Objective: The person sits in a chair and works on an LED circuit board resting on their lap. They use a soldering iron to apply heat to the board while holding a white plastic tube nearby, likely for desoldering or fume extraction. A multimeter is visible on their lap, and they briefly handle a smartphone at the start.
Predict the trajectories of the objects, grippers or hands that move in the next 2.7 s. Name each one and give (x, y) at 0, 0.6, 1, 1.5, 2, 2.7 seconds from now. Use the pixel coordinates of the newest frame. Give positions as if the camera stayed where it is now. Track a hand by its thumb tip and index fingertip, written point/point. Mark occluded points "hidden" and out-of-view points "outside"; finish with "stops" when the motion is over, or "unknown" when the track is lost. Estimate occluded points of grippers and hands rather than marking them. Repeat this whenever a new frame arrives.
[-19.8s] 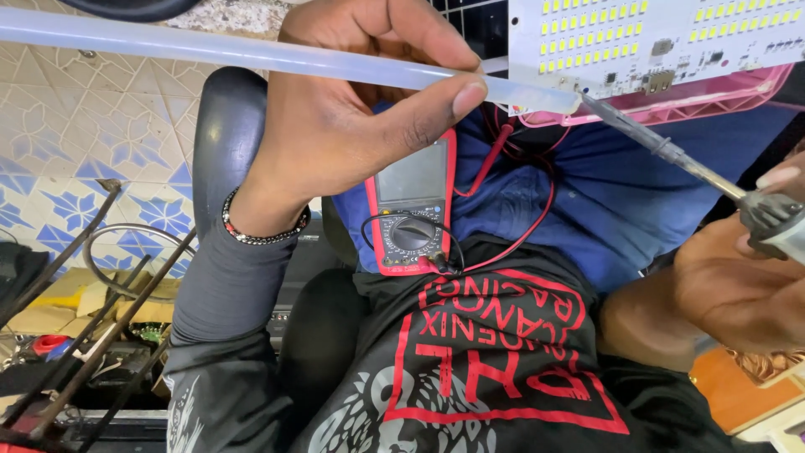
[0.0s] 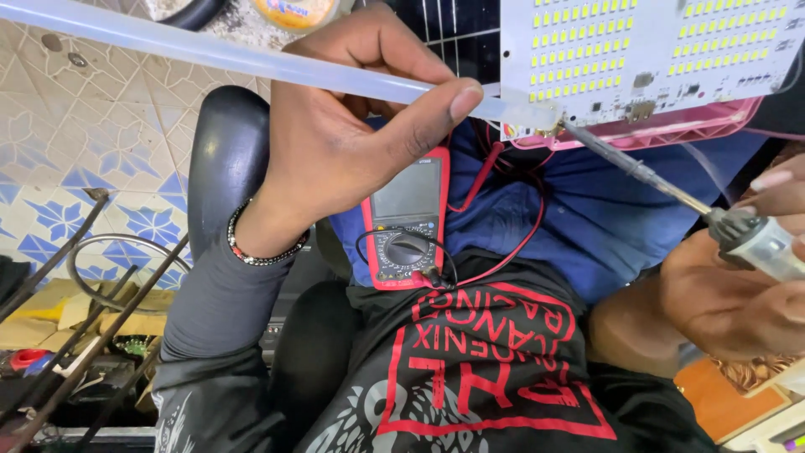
soldering iron: (704, 210) (712, 209) (714, 214) (723, 212) (712, 214) (716, 223)
right hand: outside/(735, 251) outside/(782, 252) outside/(793, 248) outside/(773, 268) outside/(792, 261) outside/(792, 264)

